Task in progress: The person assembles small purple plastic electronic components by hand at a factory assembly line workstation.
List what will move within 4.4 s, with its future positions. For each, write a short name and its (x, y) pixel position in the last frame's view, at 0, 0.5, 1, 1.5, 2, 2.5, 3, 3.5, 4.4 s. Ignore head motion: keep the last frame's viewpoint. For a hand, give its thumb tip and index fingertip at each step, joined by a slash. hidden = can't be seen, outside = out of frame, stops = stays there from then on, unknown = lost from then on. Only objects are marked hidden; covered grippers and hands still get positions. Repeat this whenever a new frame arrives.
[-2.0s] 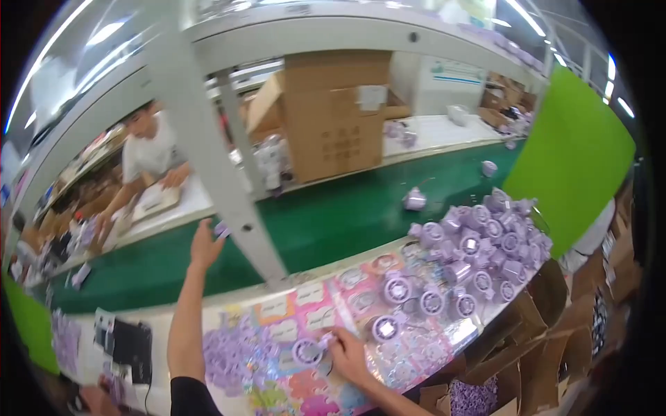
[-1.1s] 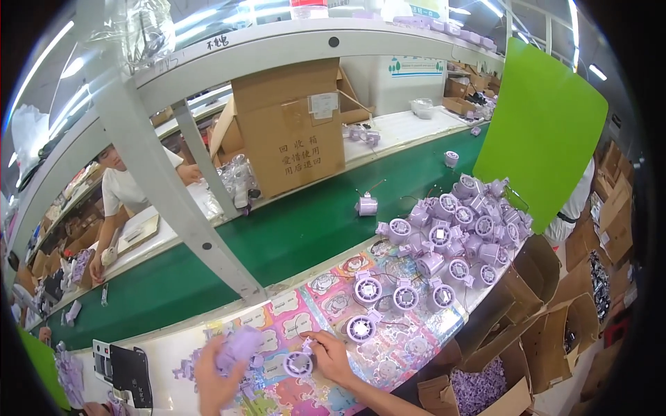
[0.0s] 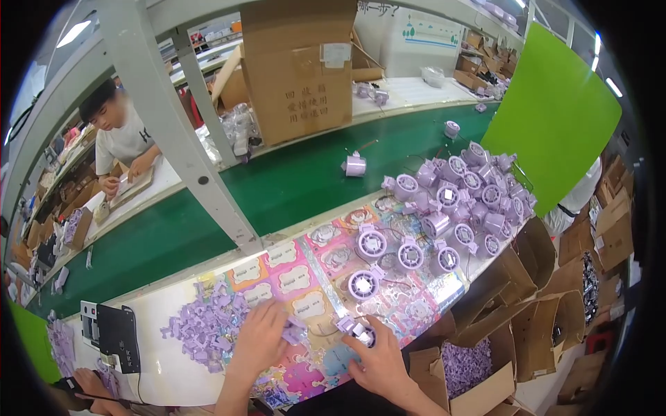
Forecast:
round purple fan head: (360, 334) (357, 339) (350, 332) (341, 333) (188, 248) (188, 205) (168, 248) stops
purple fan handle shell: (289, 329) (315, 339) (311, 333) (303, 333) (183, 288) (192, 237) (133, 263) stops
round purple fan head: (355, 165) (355, 165) (355, 165) (355, 165) (355, 165) (355, 165) (355, 165) (303, 185) (295, 340)
small purple plastic clip: hidden hidden hidden hidden hidden hidden hidden (267, 289) (309, 334)
left hand: (282, 334)/(289, 312) (318, 354)/(318, 323) (323, 343)/(322, 321) (316, 344)/(316, 322) (187, 270)/(187, 261) (192, 219)/(191, 226) (259, 219)/(264, 220) (309, 193)/(292, 178) (301, 348)/(296, 324)
right hand: (350, 359)/(344, 336) (354, 351)/(352, 320) (361, 345)/(338, 328) (356, 340)/(329, 328) (291, 338)/(280, 315) (261, 325)/(256, 317) (265, 322)/(265, 310) (268, 317)/(259, 302) (315, 342)/(307, 325)

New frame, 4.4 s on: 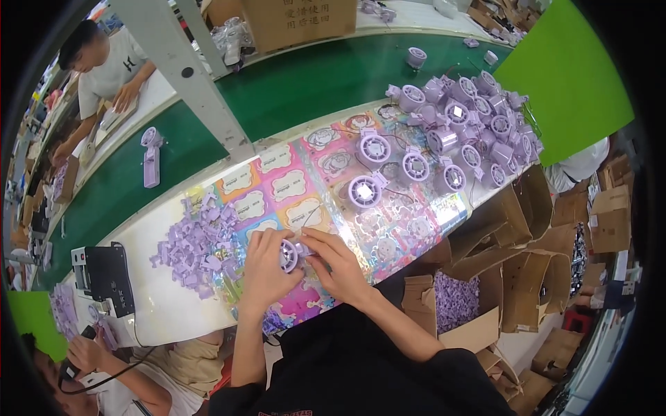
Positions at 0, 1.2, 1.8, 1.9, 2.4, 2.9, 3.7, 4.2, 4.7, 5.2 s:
round purple fan head: (289, 255) (295, 285) (413, 117) (405, 115) (408, 122) (411, 129) stops
round purple fan head: (415, 57) (415, 57) (415, 57) (415, 57) (415, 57) (415, 57) (361, 60) (344, 85) (266, 258) (271, 269)
small purple plastic clip: (304, 249) (304, 271) (436, 114) (428, 111) hidden hidden hidden hidden hidden hidden
small purple plastic clip: hidden hidden hidden hidden hidden (235, 191) (305, 203) (293, 205) (299, 193) (287, 241)
left hand: (295, 265)/(290, 237) (295, 274)/(292, 271) (291, 251)/(291, 249) (291, 251)/(291, 249) (300, 251)/(299, 251) (298, 250)/(297, 249) (364, 81)/(366, 51) (354, 96)/(346, 84) (284, 252)/(276, 237) (294, 264)/(276, 238)
right hand: (311, 258)/(302, 238) (307, 280)/(302, 262) (437, 121)/(439, 106) (431, 115)/(432, 100) (378, 132)/(373, 121) (248, 196)/(239, 189) (306, 214)/(307, 202) (307, 210)/(308, 201) (308, 199)/(306, 188) (310, 249)/(291, 235)

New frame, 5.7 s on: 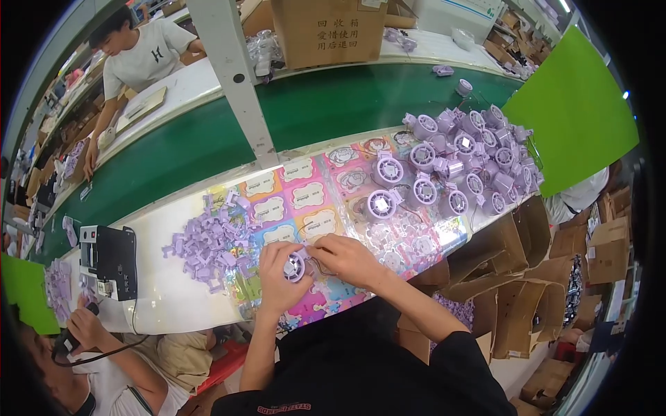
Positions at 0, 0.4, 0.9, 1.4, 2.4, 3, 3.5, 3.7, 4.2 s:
round purple fan head: (293, 267) (296, 268) (295, 277) (305, 279) (390, 133) (397, 137) (404, 141) (404, 141) hidden
small purple plastic clip: (303, 253) (308, 248) (306, 262) (318, 270) (407, 123) hidden hidden hidden hidden
left hand: (306, 271)/(299, 248) (305, 271)/(301, 253) (299, 267)/(298, 255) (311, 274)/(312, 264) (301, 256)/(303, 249) (303, 254)/(305, 249) (265, 281)/(218, 263) (247, 262)/(208, 237) (348, 262)/(351, 242)
right hand: (322, 263)/(310, 249) (312, 254)/(308, 239) (309, 271)/(303, 255) (319, 280)/(312, 259) (407, 120)/(412, 120) (363, 134)/(361, 131) (264, 236)/(258, 218) (271, 240)/(266, 214) (423, 323)/(425, 318)

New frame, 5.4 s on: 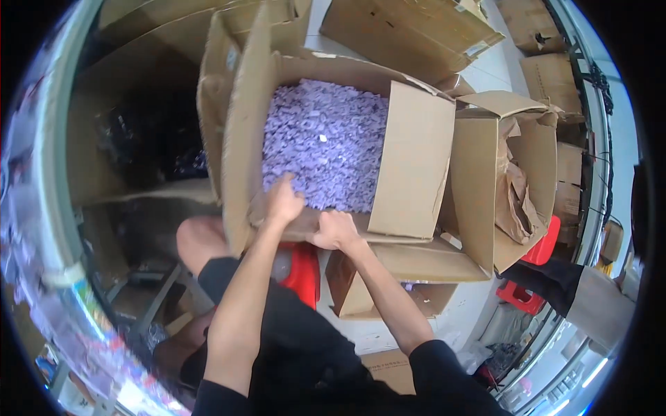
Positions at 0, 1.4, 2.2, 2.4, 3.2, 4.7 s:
handful of small purple clips: hidden (316, 196) (319, 196) (319, 187) (369, 162) outside
cardboard box of purple clips: (331, 148) (345, 138) stops
left hand: (304, 192)/(296, 173) (314, 164)/(290, 166) (312, 165)/(302, 181) (311, 169)/(302, 184) (359, 166)/(352, 157) outside
right hand: (317, 230)/(319, 221) (317, 177)/(340, 158) (320, 168)/(332, 166) (319, 163)/(322, 162) (385, 163)/(391, 148) outside

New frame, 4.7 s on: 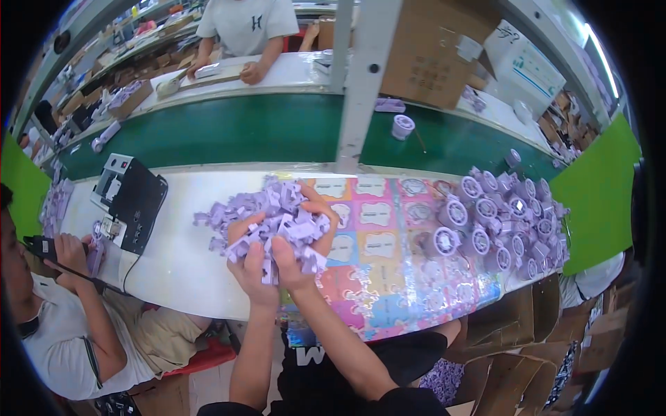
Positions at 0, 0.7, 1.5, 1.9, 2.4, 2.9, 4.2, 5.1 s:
round purple fan head: (402, 127) (402, 127) (402, 127) (402, 127) (402, 127) (376, 108) (384, 243) (368, 246)
handful of small purple clips: (279, 235) (278, 208) (283, 211) stops
small purple plastic clip: hidden (260, 120) (243, 127) hidden hidden hidden hidden hidden
small purple plastic clip: hidden hidden hidden hidden (321, 201) (322, 203) (360, 228) (372, 242)
left hand: (255, 244)/(263, 217) (273, 213)/(259, 194) (242, 125)/(242, 116) (240, 149)/(240, 149) (283, 135)/(285, 127) (340, 132)/(342, 116) (344, 255)/(361, 233) (294, 101)/(286, 97)
right hand: (273, 238)/(308, 205) (292, 206)/(323, 178) (307, 199)/(310, 186) (323, 188)/(320, 185) (322, 205)/(319, 201) (334, 212)/(326, 203) (363, 236)/(359, 218) (384, 237)/(380, 230)

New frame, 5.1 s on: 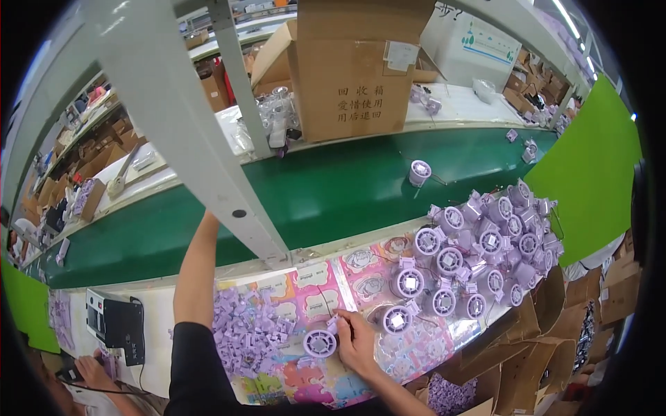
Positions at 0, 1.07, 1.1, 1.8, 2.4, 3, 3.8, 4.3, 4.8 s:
round purple fan head: (319, 343) (346, 330) (349, 332) (361, 355) (365, 362) (359, 356) (216, 249) (221, 204) (213, 204)
purple fan handle shell: hidden (207, 214) (208, 219) (311, 349) (315, 353) (314, 353) (201, 292) (219, 233) (212, 234)
round purple fan head: (419, 173) (419, 173) (419, 173) (419, 173) (419, 173) (419, 173) (419, 173) (419, 173) (332, 196)
small purple plastic clip: (333, 324) (333, 312) (336, 314) (332, 348) (339, 350) (334, 351) (208, 265) hidden hidden
left hand: (239, 173)/(232, 167) (210, 221)/(193, 200) (209, 222)/(192, 201) (308, 367)/(317, 325) (329, 371)/(327, 335) (329, 365)/(328, 336) (211, 275)/(210, 265) (221, 214)/(214, 218) (323, 195)/(320, 172)
right hand: (343, 319)/(340, 309) (336, 340)/(337, 318) (337, 342)/(337, 321) (357, 358)/(336, 351) (363, 367)/(342, 363) (361, 365)/(340, 358) (324, 376)/(326, 349) (321, 350)/(326, 332) (331, 348)/(334, 333)

